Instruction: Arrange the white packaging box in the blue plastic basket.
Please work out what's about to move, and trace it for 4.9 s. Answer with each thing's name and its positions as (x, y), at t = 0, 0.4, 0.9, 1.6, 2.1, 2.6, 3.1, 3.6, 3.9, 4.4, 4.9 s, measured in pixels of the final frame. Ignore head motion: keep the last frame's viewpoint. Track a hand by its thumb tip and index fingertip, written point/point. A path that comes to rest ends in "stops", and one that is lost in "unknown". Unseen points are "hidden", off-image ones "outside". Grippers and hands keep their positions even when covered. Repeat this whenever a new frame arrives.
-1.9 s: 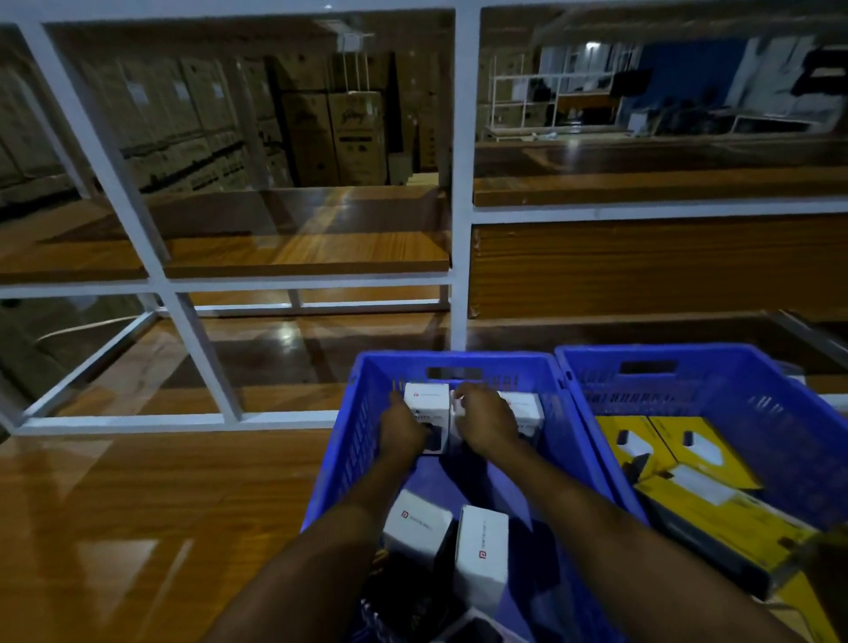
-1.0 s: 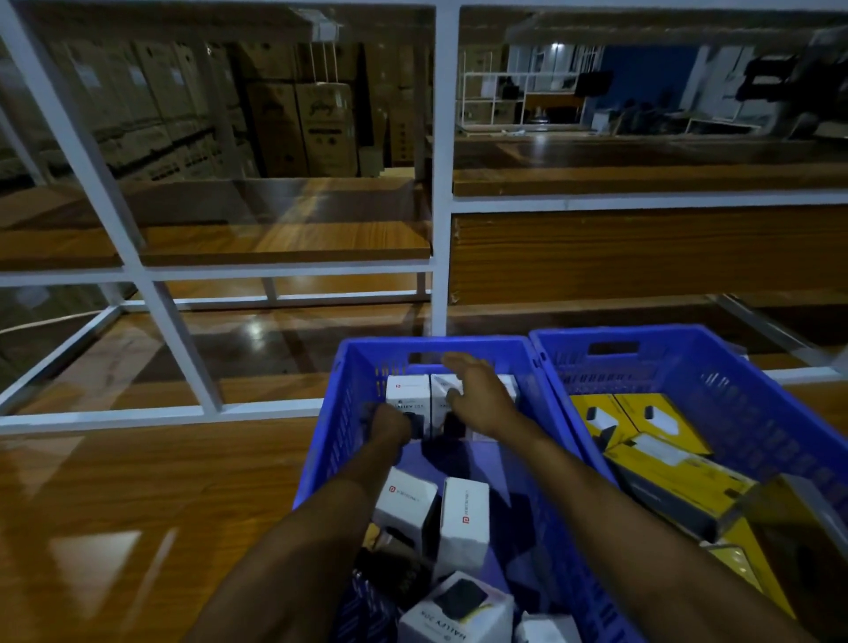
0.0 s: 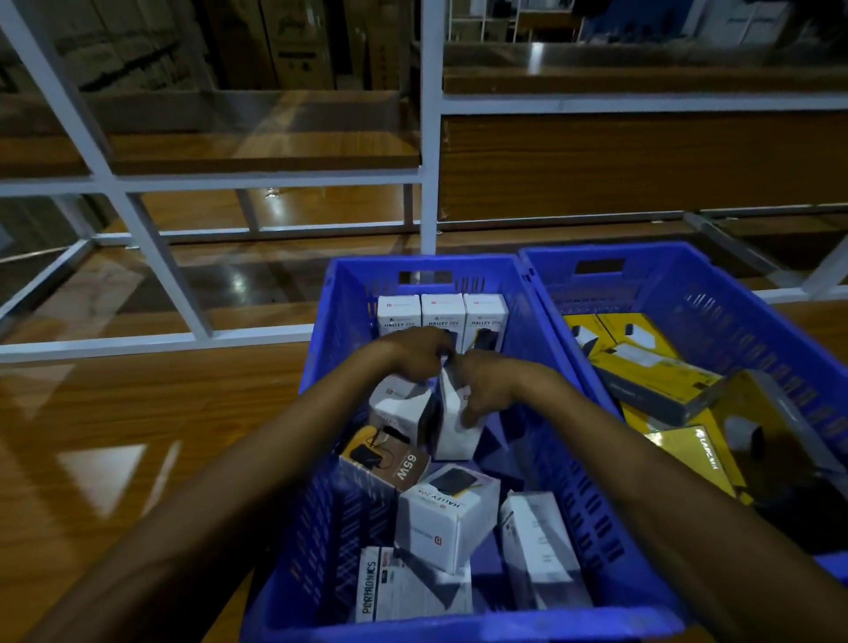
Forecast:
white Halley 20K box: (458, 414) (450, 350) (456, 325) (457, 264) (439, 271) (468, 291) (468, 333) (474, 323) (475, 325) (484, 336) (487, 332)
left hand: (429, 368)/(446, 364) (446, 337)/(470, 320) (448, 297)/(458, 294) (435, 253)/(446, 260) (433, 286)/(451, 278) (462, 309)/(456, 285) (457, 365)/(454, 321) (478, 357)/(470, 332) (473, 359)/(464, 348) (467, 348)/(467, 348) (450, 324)/(437, 316)
right hand: (462, 423)/(463, 393) (493, 345)/(460, 300) (467, 293)/(460, 291) (471, 280)/(484, 298) (439, 324)/(455, 298) (466, 315)/(486, 268) (482, 344)/(475, 302) (492, 334)/(483, 305) (493, 331)/(484, 307) (487, 327)/(485, 316) (484, 330)/(482, 311)

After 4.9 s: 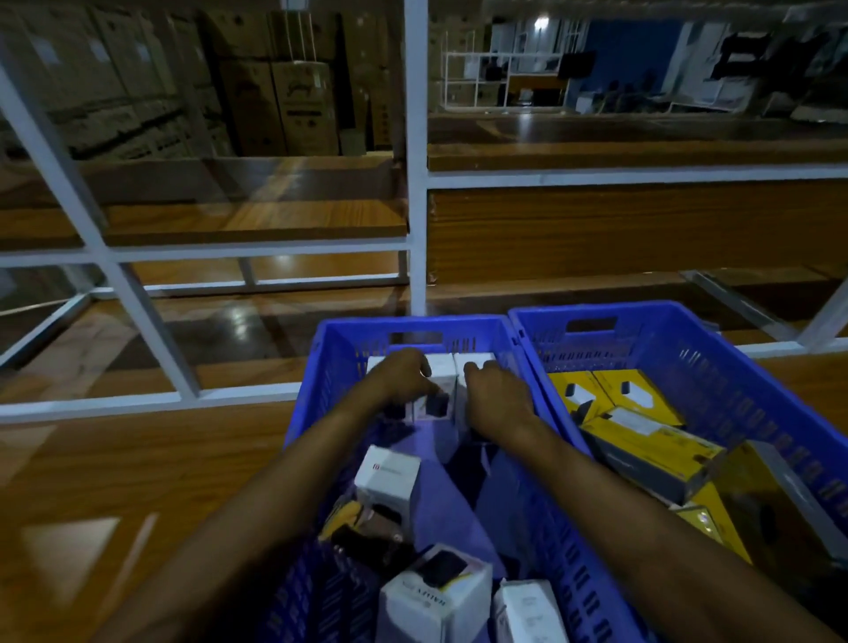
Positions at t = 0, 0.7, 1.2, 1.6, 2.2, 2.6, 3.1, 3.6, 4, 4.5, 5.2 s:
white Halley 20K box: (388, 487) (393, 483) (416, 389) (415, 366) (400, 362) (444, 369) (452, 369) (430, 381) (432, 396) (437, 411) (433, 418)
left hand: (439, 390)/(426, 380) (397, 407)/(390, 402) (412, 366)/(422, 366) (408, 359)/(397, 341) (384, 355)/(406, 347) (413, 370)/(416, 349) (435, 379)/(431, 355) (411, 378)/(407, 380) (414, 418)/(408, 389) (428, 420)/(424, 405) (414, 427)/(409, 419)
right hand: (474, 396)/(472, 375) (400, 485)/(403, 446) (441, 359)/(438, 368) (441, 345)/(425, 354) (393, 396)/(417, 335) (454, 365)/(448, 349) (471, 375)/(458, 362) (446, 373)/(440, 377) (450, 409)/(451, 395) (468, 402)/(459, 385) (446, 412)/(449, 390)

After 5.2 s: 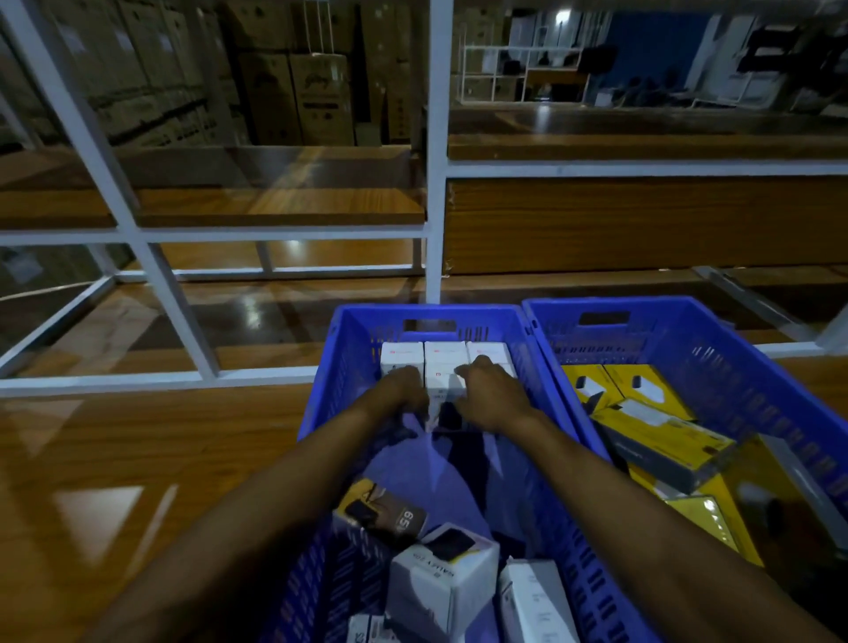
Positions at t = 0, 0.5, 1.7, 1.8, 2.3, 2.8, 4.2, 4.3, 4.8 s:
white Halley 20K box: (379, 516) (370, 529) (430, 328) (429, 327) (438, 325) (422, 318) (497, 308) (492, 310) (409, 354)
left hand: (426, 411)/(421, 404) (357, 483)/(363, 472) (413, 325)/(429, 319) (412, 325)/(424, 314) (410, 313)/(428, 311) (390, 307)/(423, 307) (510, 377)/(495, 339) (503, 366)/(487, 339) (420, 341)/(389, 322)
right hand: (458, 397)/(462, 377) (368, 513)/(412, 504) (469, 332)/(437, 350) (462, 333)/(432, 344) (420, 360)/(470, 305) (417, 356)/(452, 305) (528, 313)/(486, 317) (524, 313)/(484, 314) (411, 377)/(435, 320)

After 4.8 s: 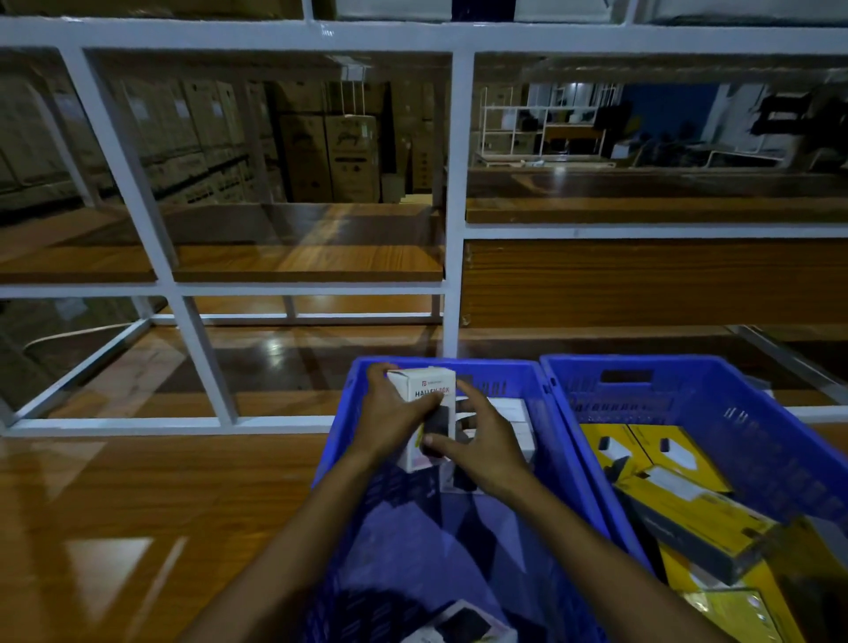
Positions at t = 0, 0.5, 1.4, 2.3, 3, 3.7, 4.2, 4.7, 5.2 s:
white Halley 20K box: (424, 415) (408, 440) (415, 458) (419, 466) stops
white Halley 20K box: (461, 626) (461, 626) (461, 626) outside (475, 624) (497, 403) (482, 406) (470, 416) (513, 409)
left hand: (436, 399)/(405, 378) (397, 454)/(412, 429) (408, 450)/(402, 426) (494, 629)/(465, 587) (429, 613)/(449, 523) (459, 402)/(456, 393) (456, 429)/(472, 403) (452, 421)/(475, 410) (505, 443)/(500, 407)
right hand: (425, 438)/(450, 379) (425, 439)/(420, 401) (445, 452)/(435, 422) (491, 620)/(474, 571) (475, 603)/(463, 559) (497, 411)/(509, 416) (489, 422)/(508, 412) (455, 453)/(475, 415) (510, 446)/(501, 409)

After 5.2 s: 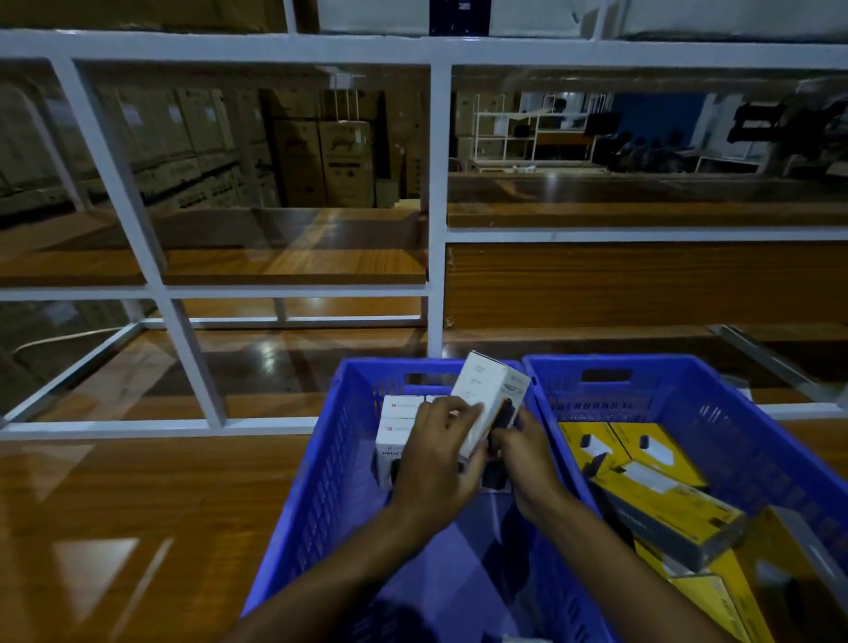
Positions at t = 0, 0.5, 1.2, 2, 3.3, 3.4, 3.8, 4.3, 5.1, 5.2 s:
white Halley 20K box: (486, 404) (463, 407) (481, 480) (490, 484) (499, 501) stops
white Halley 20K box: outside outside outside outside (473, 615) (461, 581) (453, 460) (456, 415) (439, 402) (441, 396)
left hand: (481, 438)/(477, 404) (455, 431)/(436, 393) (478, 494)/(465, 461) (478, 508)/(473, 491) (469, 563)/(473, 565) (456, 531)/(465, 530) (422, 438)/(432, 417) (423, 389)/(439, 397) (416, 396)/(436, 398) (426, 397)/(433, 386)
right hand: (489, 442)/(479, 406) (472, 446)/(490, 412) (494, 479)/(494, 458) (492, 488)/(488, 450) (488, 559)/(474, 538) (478, 542)/(467, 513) (457, 453)/(449, 443) (463, 413)/(468, 393) (449, 420)/(459, 381) (458, 417)/(466, 383)

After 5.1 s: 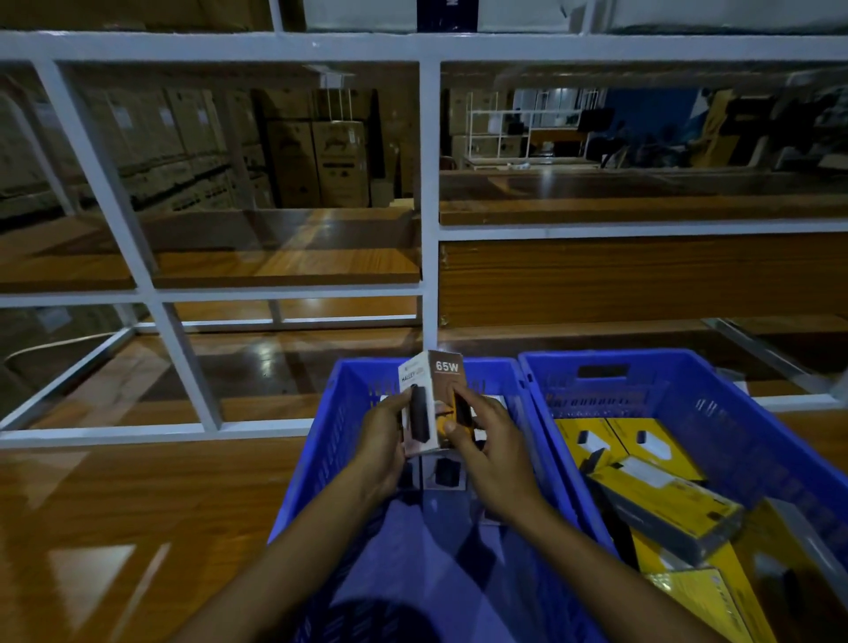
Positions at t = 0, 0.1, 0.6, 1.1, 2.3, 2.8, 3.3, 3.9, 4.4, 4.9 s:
white Halley 20K box: (435, 402) (436, 395) (481, 399) (442, 421) (447, 487) (445, 495) stops
white Halley 20K box: outside outside outside outside outside outside outside outside (411, 642) (424, 549)
left hand: (411, 396)/(431, 397) (422, 397)/(428, 385) (463, 437)/(459, 394) (438, 431)/(404, 370) (410, 518)/(418, 503) (400, 587)/(392, 543) outside outside/(376, 613) (386, 642)/(393, 602) (430, 542)/(436, 519)
right hand: (445, 419)/(454, 380) (453, 416)/(461, 381) (483, 425)/(489, 393) (460, 444)/(468, 407) (487, 501)/(471, 458) (439, 538)/(432, 500) outside outside/(439, 623) outside/(442, 614) (426, 486)/(430, 458)

